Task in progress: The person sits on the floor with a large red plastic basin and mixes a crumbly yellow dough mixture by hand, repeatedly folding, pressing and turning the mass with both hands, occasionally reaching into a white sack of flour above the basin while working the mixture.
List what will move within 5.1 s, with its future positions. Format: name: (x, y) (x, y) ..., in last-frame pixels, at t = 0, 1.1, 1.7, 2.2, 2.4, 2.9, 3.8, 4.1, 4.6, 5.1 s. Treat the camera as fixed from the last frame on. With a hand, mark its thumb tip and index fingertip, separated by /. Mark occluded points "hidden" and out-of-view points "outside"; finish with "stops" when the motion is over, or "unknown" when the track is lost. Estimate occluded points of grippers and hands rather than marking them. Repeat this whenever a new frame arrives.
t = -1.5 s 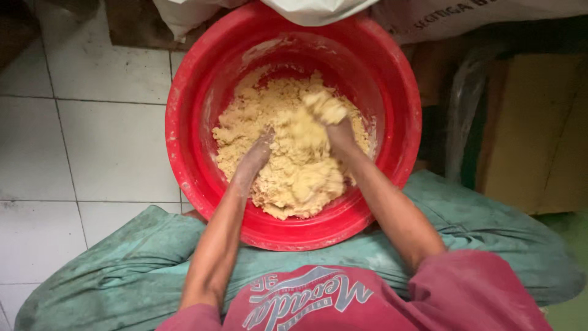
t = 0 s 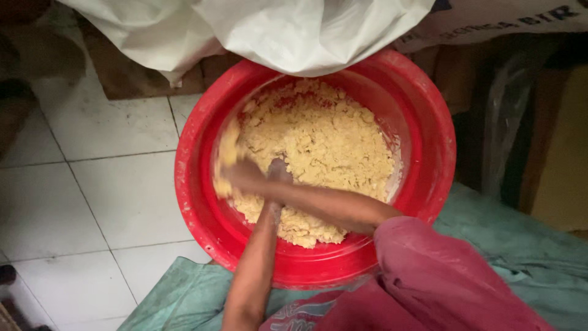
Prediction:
crumbly yellow dough: (308, 161) (306, 158) (307, 158) (307, 158) (302, 158) (309, 163) (311, 150) (306, 153) (315, 142) (313, 152)
large red plastic basin: (315, 164) (315, 164) (315, 164) (315, 164) (315, 164) (315, 164) (302, 151) (303, 158) (315, 156) (308, 170)
left hand: (288, 166)/(286, 154) (291, 160)/(291, 152) (290, 153)/(290, 147) (289, 152)/(285, 143) (291, 148)/(287, 137) (290, 148)/(293, 135) (272, 139)/(244, 112) (290, 187)/(281, 182) (334, 207)/(329, 192) (285, 155)/(276, 140)
right hand: (218, 158)/(231, 169) (219, 172)/(234, 178) (359, 71)/(343, 82) (221, 144)/(235, 151) (323, 65)/(317, 82) (268, 73)/(256, 80) (389, 161)/(375, 151) (349, 88)/(349, 85) (245, 198)/(240, 174) (341, 176)/(354, 152)

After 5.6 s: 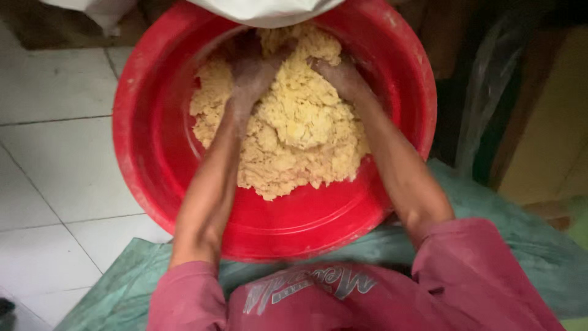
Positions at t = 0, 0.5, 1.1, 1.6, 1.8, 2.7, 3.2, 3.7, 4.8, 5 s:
crumbly yellow dough: (283, 115) (278, 116) (274, 120) (283, 132) (287, 131) (275, 134) (282, 132) (276, 135) (275, 140) (279, 139)
left hand: (293, 49)/(267, 34) (224, 139)/(215, 118) (212, 84)/(209, 97) (263, 112)/(271, 98) (285, 121)/(297, 110) (265, 119)/(274, 111) (274, 114)/(281, 109) (270, 112)/(277, 113) (275, 107)/(277, 105) (265, 107)/(274, 98)
right hand: (307, 66)/(329, 49) (253, 156)/(270, 114) (271, 58)/(265, 50) (298, 112)/(303, 91) (341, 65)/(340, 61) (332, 37)/(314, 38) (211, 43)/(206, 47) (233, 17)/(221, 36) (340, 11)/(321, 25) (332, 13)/(307, 20)

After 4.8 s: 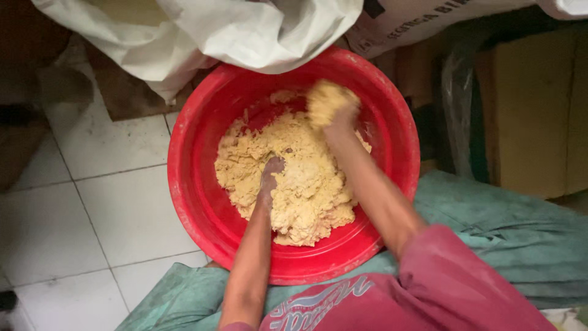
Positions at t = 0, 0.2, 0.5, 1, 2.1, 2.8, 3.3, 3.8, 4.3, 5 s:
crumbly yellow dough: (291, 175) (294, 173) (298, 167) (291, 167) (294, 161) (296, 167) (305, 156) (297, 150) (292, 160) (288, 161)
large red plastic basin: (293, 165) (293, 165) (293, 165) (293, 165) (293, 165) (286, 155) (298, 151) (281, 161) stops
left hand: (290, 151)/(292, 149) (282, 151)/(288, 143) (282, 148)/(283, 138) (293, 161)/(282, 147) (301, 183)/(288, 166) (264, 158)/(238, 137) (323, 201)/(319, 203) (303, 210)/(296, 204) (290, 99)/(283, 92) (246, 180)/(231, 169)
right hand: (328, 71)/(315, 81) (322, 73)/(305, 80) (219, 134)/(216, 142) (351, 86)/(343, 98) (223, 183)/(219, 153) (343, 147)/(345, 147) (252, 150)/(258, 123) (283, 187)/(281, 169) (329, 117)/(332, 116) (278, 175)/(284, 149)

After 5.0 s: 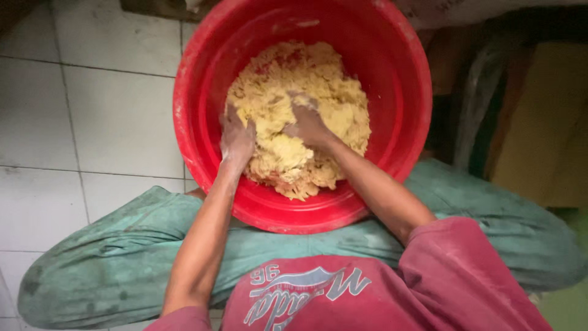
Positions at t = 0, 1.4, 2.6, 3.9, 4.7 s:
left hand: (251, 123)/(238, 108) (291, 127)/(281, 126) (291, 124)/(279, 122) (279, 129)/(266, 77) (304, 110)/(287, 102)
right hand: (286, 127)/(297, 105) (307, 37)/(314, 43) (212, 117)/(212, 108) (296, 130)/(304, 124) (316, 105)/(321, 104)

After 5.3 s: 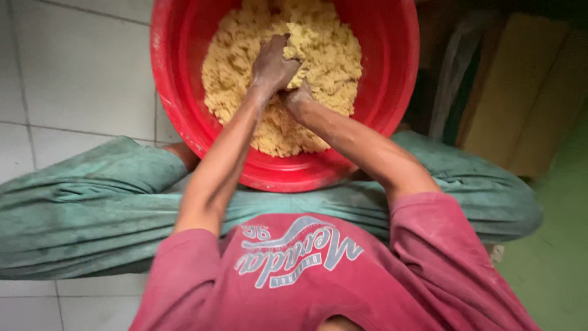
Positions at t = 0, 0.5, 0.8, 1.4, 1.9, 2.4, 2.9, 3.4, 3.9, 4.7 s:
left hand: (299, 69)/(291, 42) (343, 127)/(337, 97) (323, 89)/(300, 66) (286, 46)/(293, 53) (305, 80)/(292, 79) (292, 91)/(279, 87) (263, 73)/(261, 78) (316, 83)/(283, 53) (301, 78)/(294, 72) (239, 47)/(247, 50)
right hand: (268, 85)/(274, 81) (293, 81)/(297, 74) (286, 68)/(294, 59) (299, 59)/(315, 43) (258, 83)/(267, 68) (261, 81)/(268, 66) (261, 93)/(263, 64) (285, 107)/(256, 79) (260, 91)/(250, 69) (247, 58)/(235, 63)

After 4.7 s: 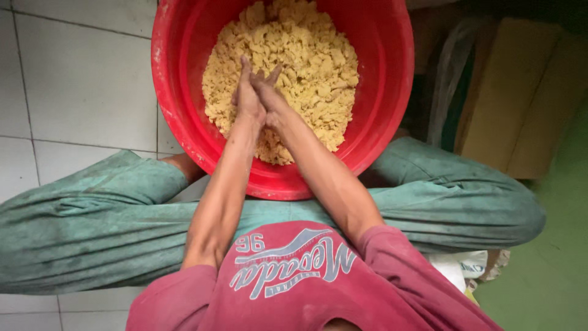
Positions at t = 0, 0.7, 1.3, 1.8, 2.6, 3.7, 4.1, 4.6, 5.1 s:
left hand: (238, 60)/(246, 62) (265, 55)/(268, 52) (280, 75)/(276, 68) (248, 77)/(242, 66) (279, 99)/(280, 70) (284, 93)/(268, 54) (283, 97)/(267, 53) (285, 100)/(267, 52) (282, 91)/(266, 49)
right hand: (245, 71)/(234, 75) (273, 56)/(266, 52) (266, 70)/(269, 56) (277, 109)/(253, 79) (301, 90)/(295, 84) unknown

